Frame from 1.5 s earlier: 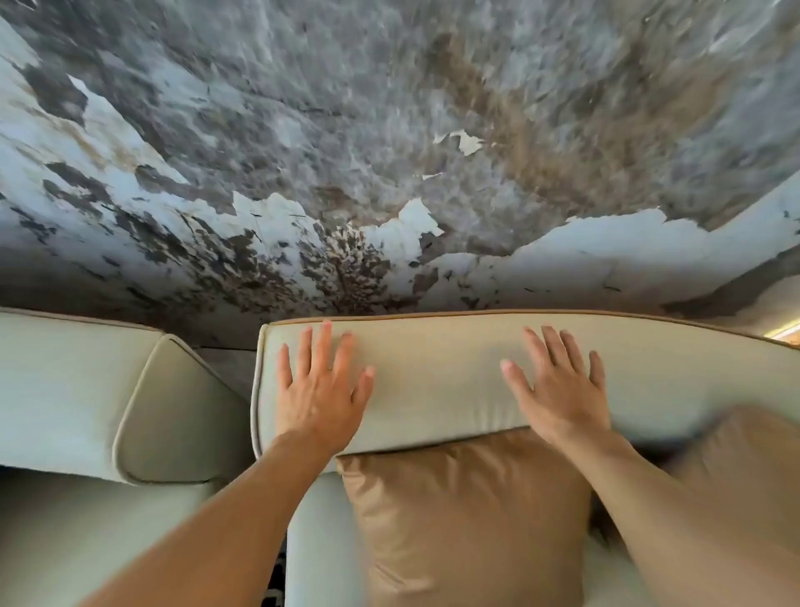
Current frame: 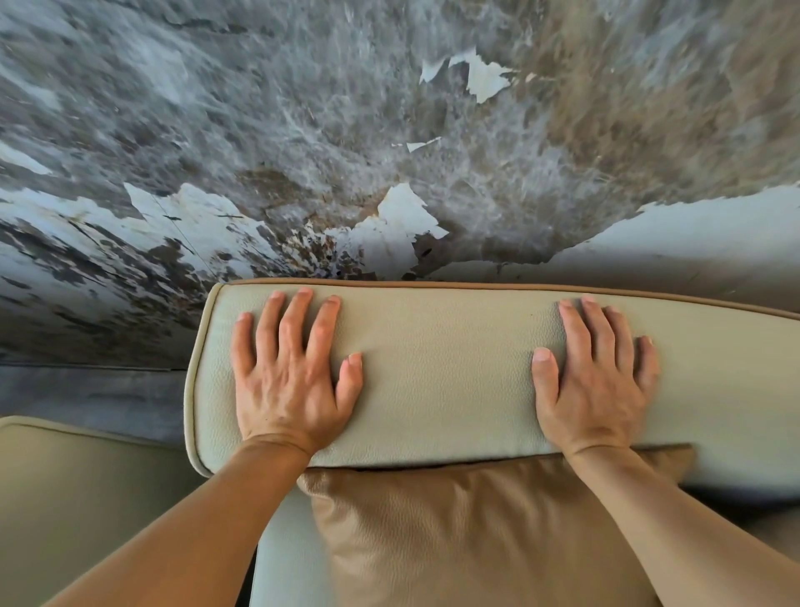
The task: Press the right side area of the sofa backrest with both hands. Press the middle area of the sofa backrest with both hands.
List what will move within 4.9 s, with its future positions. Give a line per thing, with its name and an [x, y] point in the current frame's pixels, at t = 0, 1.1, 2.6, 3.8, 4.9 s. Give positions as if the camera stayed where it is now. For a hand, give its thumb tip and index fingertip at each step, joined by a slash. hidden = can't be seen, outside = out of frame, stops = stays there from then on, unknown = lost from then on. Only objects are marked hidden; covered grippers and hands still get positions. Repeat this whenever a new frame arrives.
short beige sofa section with brown cushions: [550, 463] [539, 414] [589, 453] stops
left hand: [349, 347]/[321, 297] [371, 286]/[346, 244] [301, 339]/[301, 257] unknown
right hand: [545, 344]/[574, 302] [549, 298]/[578, 265] [544, 371]/[597, 323] unknown

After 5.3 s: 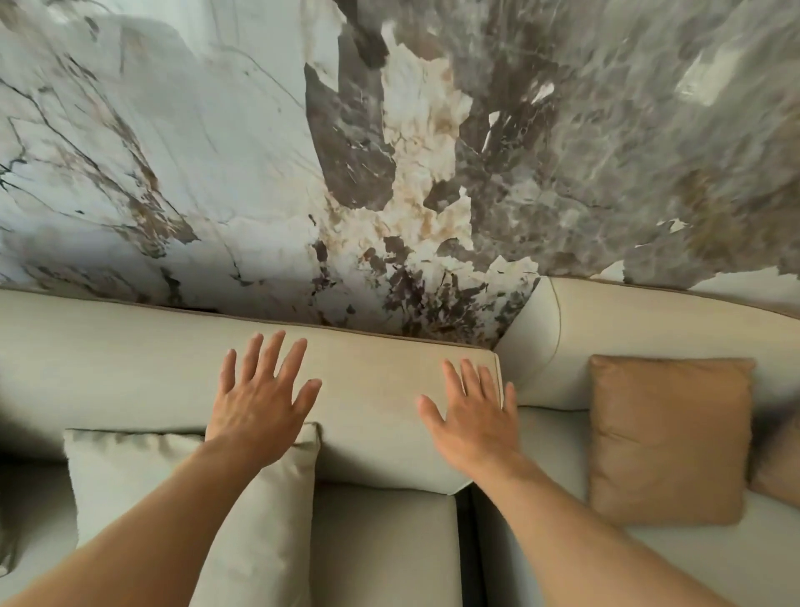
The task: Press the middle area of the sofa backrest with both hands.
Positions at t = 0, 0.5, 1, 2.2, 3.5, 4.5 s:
long beige sofa section with curved armrest: [175, 482] [175, 482] [276, 419] [275, 406] [267, 389] [236, 402]
left hand: [313, 376]/[298, 329] [309, 363]/[296, 335] [307, 357]/[293, 331] [314, 325]/[299, 301] [318, 290]/[301, 270] [321, 297]/[302, 272]
right hand: [424, 391]/[449, 351] [382, 382]/[405, 353] [383, 378]/[406, 347] [384, 339]/[404, 314] [383, 299]/[398, 275] [382, 298]/[397, 274]

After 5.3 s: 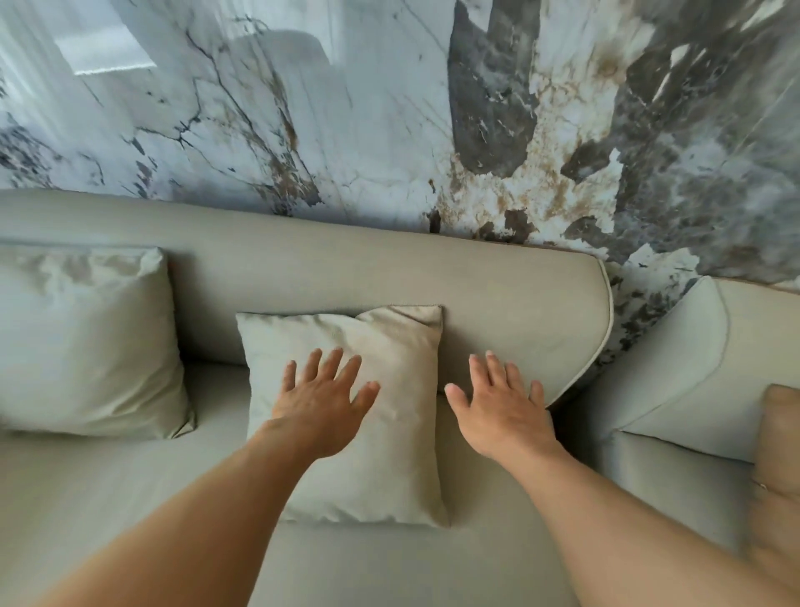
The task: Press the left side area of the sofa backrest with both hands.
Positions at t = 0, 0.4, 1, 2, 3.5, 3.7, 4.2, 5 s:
long beige sofa section with curved armrest: [225, 413] [225, 413] [225, 413] [225, 413] [212, 355] [216, 353] [220, 342] [220, 328]
left hand: [362, 382]/[348, 347] outside/[32, 353] outside outside [38, 237]/[41, 205] [42, 239]/[45, 206] [56, 228]/[58, 197] [79, 212]/[81, 183]
right hand: [448, 382]/[471, 351] [242, 422]/[322, 364] outside outside [82, 233]/[113, 206] [89, 235]/[124, 212] [101, 225]/[135, 204] [120, 212]/[152, 191]

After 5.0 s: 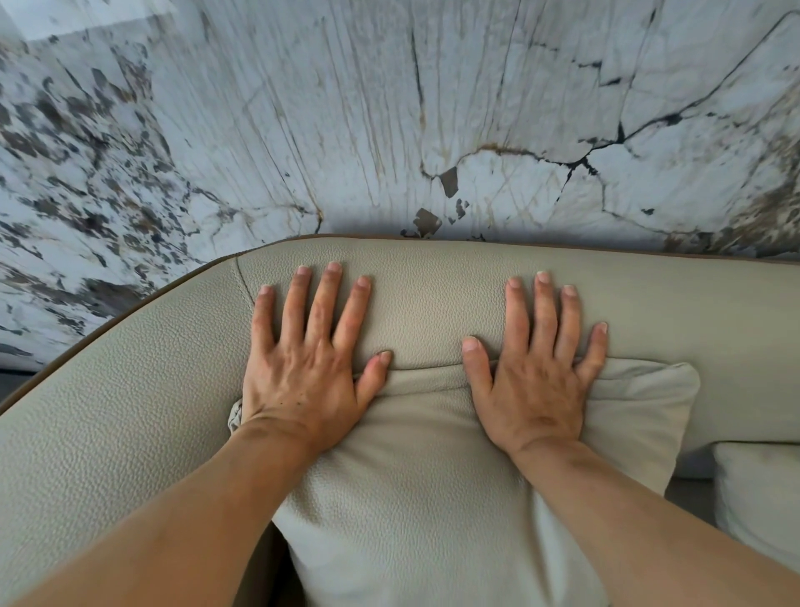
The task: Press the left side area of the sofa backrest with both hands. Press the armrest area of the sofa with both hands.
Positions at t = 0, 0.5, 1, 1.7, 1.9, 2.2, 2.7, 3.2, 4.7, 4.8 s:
long beige sofa section with curved armrest: [556, 469] [551, 461] [538, 438] [600, 567] stops
left hand: [381, 349]/[352, 279] [381, 328]/[355, 260] [381, 323]/[362, 251] [283, 587]/[279, 470] outside/[116, 575] unknown
right hand: [472, 335]/[521, 280] [468, 316]/[518, 266] [470, 316]/[514, 261] [472, 575]/[508, 463] outside/[529, 606] unknown

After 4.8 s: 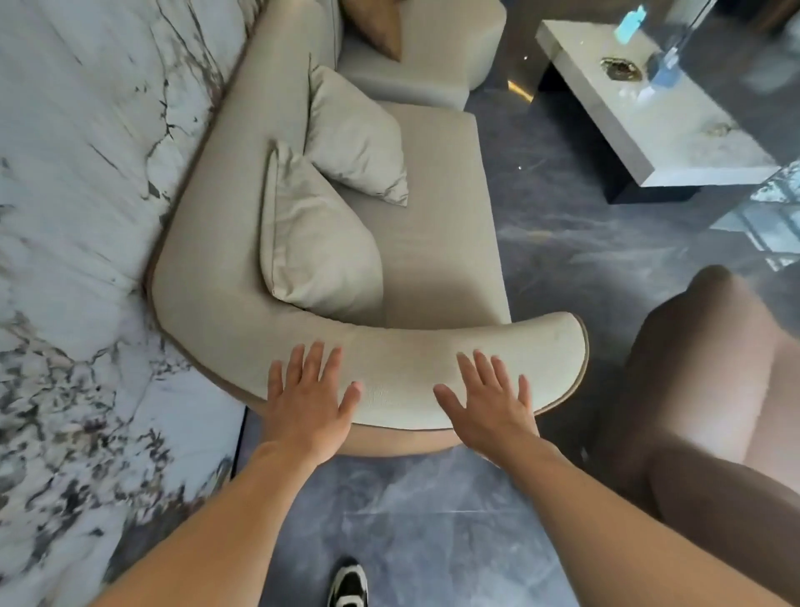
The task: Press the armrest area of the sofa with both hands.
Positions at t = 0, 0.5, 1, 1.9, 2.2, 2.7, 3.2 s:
long beige sofa section with curved armrest: [362, 238] [362, 238] [365, 273] [363, 216] [365, 208] [365, 194] [362, 183]
left hand: [353, 378]/[336, 339] [355, 363]/[337, 333] [351, 359]/[339, 328] [353, 310]/[341, 287] [354, 293]/[343, 273] [355, 275]/[345, 256] [356, 269]/[346, 250]
right hand: [439, 383]/[462, 348] [422, 367]/[442, 339] [422, 365]/[442, 335] [417, 316]/[436, 293] [416, 298]/[434, 278] [416, 280]/[434, 262] [416, 277]/[434, 256]

